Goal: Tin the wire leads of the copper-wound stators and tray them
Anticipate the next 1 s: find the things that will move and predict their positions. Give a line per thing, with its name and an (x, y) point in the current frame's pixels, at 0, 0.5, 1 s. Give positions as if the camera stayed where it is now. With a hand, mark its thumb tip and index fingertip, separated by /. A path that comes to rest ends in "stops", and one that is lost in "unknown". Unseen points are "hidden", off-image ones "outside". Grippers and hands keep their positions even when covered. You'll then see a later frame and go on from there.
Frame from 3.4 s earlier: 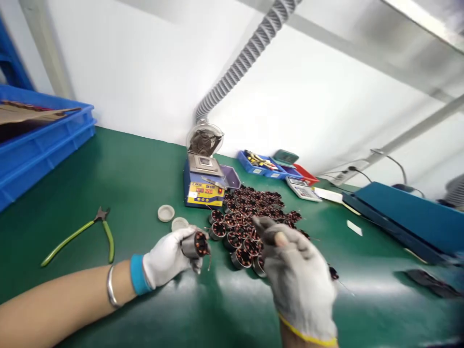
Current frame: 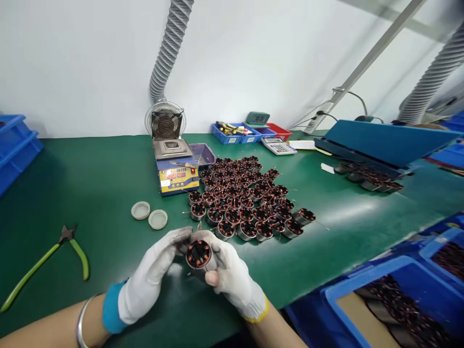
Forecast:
copper-wound stator in metal shell: (199, 257) (202, 268) (199, 229)
left hand: (172, 245)/(188, 232) (189, 250)/(182, 248) (185, 260)/(181, 257)
right hand: (203, 281)/(195, 251) (217, 269)/(196, 250) (203, 214)/(190, 215)

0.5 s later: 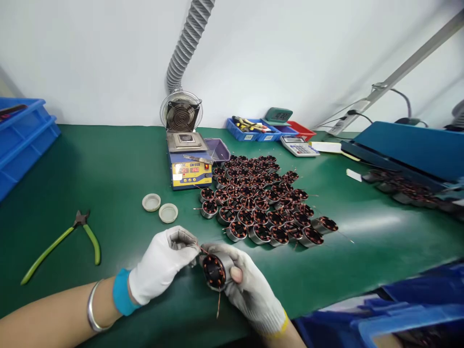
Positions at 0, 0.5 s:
copper-wound stator in metal shell: (216, 270) (214, 229)
left hand: (202, 249)/(194, 246) (197, 258)/(192, 254)
right hand: (233, 274)/(209, 249) (221, 213)/(204, 213)

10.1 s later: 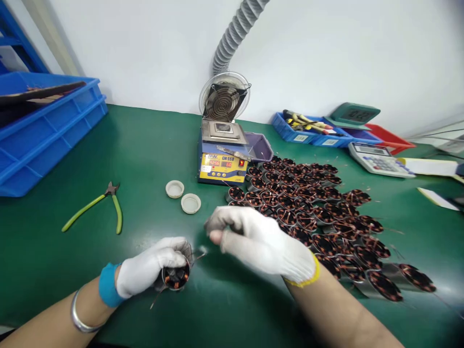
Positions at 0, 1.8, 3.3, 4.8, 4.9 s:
copper-wound stator in metal shell: (175, 274) (189, 247) (182, 268) (168, 259) (167, 264)
left hand: (185, 263)/(187, 265) (188, 217)/(198, 242) (177, 214)/(186, 242) (179, 227)/(183, 265) (179, 228)/(183, 268)
right hand: (208, 236)/(212, 240) (193, 233)/(195, 242) (182, 246)/(179, 249) (184, 232)/(184, 224) (176, 241)/(180, 240)

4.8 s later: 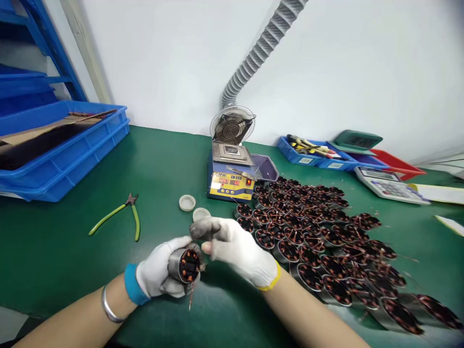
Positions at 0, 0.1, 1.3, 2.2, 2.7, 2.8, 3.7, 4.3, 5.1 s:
copper-wound stator in metal shell: (185, 265) (186, 268) (196, 275) (193, 276) (199, 269) (193, 255) (197, 233) (195, 231) (220, 216)
right hand: (203, 239)/(201, 233) (196, 247)/(197, 247) (205, 246)/(206, 253) (201, 261)/(200, 268) (205, 243)/(203, 253) (216, 219)/(220, 226) (194, 244)/(198, 221) (194, 241)/(195, 218) (215, 222)/(218, 209)

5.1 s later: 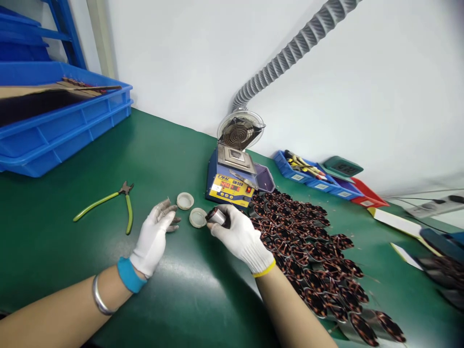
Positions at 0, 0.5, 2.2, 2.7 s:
copper-wound stator in metal shell: (218, 218) (214, 213) hidden outside
left hand: (178, 207)/(170, 201) (180, 211)/(177, 207) (205, 271)/(207, 259) unknown
right hand: (213, 224)/(217, 211) (214, 214)/(208, 205) unknown

